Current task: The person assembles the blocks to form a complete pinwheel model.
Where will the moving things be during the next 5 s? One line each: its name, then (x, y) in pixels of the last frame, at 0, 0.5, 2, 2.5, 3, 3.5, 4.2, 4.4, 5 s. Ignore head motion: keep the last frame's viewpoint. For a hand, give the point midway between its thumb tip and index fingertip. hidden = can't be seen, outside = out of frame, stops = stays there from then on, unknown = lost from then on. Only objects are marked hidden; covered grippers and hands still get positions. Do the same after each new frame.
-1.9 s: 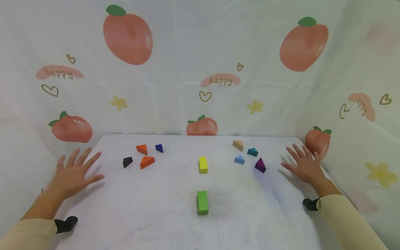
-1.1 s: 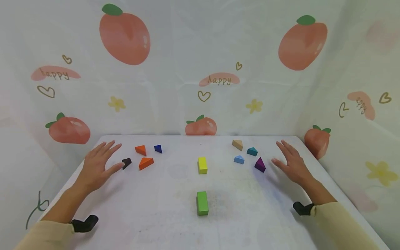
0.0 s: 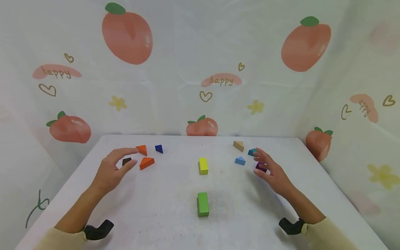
green rectangular block: (203, 204) (203, 204) (203, 204) (203, 204) (203, 204) (204, 202) (209, 187) stops
left hand: (133, 157) (148, 159) (191, 160) (197, 163) (200, 165) (200, 168) (198, 170) stops
right hand: (253, 160) (241, 166) (211, 191) (204, 200) (202, 204) (204, 202) (208, 187) stops

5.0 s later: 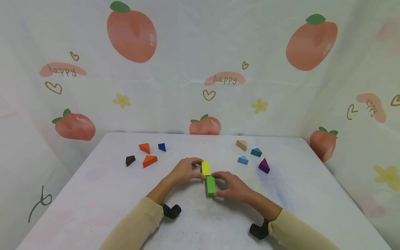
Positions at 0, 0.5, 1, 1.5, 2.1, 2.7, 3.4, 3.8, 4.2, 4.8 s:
left hand: (203, 171) (202, 170) (203, 170) (203, 170) (204, 169) (209, 180) (209, 181) unknown

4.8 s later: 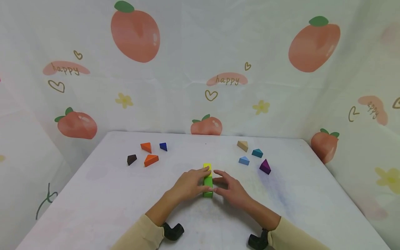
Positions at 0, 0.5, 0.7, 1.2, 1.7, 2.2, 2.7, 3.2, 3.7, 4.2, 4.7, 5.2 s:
light blue triangular block: (244, 160) (244, 160) (244, 160) (244, 160) (244, 160) (244, 160) (243, 161) (242, 160) (239, 157) (232, 154) (223, 156) (215, 160)
right hand: (211, 181) (212, 179) (213, 179) (224, 167) (233, 158) (239, 158) (242, 160) (241, 160) (238, 156) (231, 153) (221, 156) (213, 160)

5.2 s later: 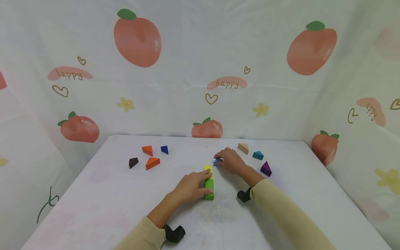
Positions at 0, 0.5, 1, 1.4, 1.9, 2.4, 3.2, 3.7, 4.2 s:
light blue triangular block: (216, 162) (215, 163) (215, 164) (213, 166) (210, 164) (208, 164) (206, 164) stops
right hand: (214, 162) (212, 162) (214, 161) (211, 162) (208, 163) (209, 165) (205, 162) stops

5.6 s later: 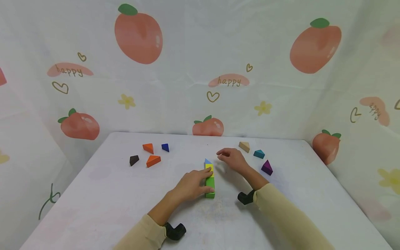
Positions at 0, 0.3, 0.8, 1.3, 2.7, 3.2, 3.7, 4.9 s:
purple triangular block: (267, 167) (267, 167) hidden hidden (266, 168) (262, 164) (255, 158) (234, 149)
right hand: (216, 157) (221, 152) (233, 146) (245, 150) (261, 167) (257, 164) (250, 156) (228, 149)

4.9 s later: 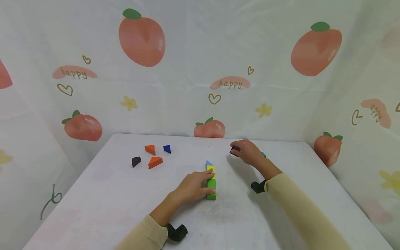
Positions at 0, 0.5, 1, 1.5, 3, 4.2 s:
purple triangular block: (235, 151) (229, 153) (223, 158) (221, 161) (214, 162) (213, 163)
right hand: (230, 150) (223, 153) (217, 158) (215, 161) (213, 161) (211, 162)

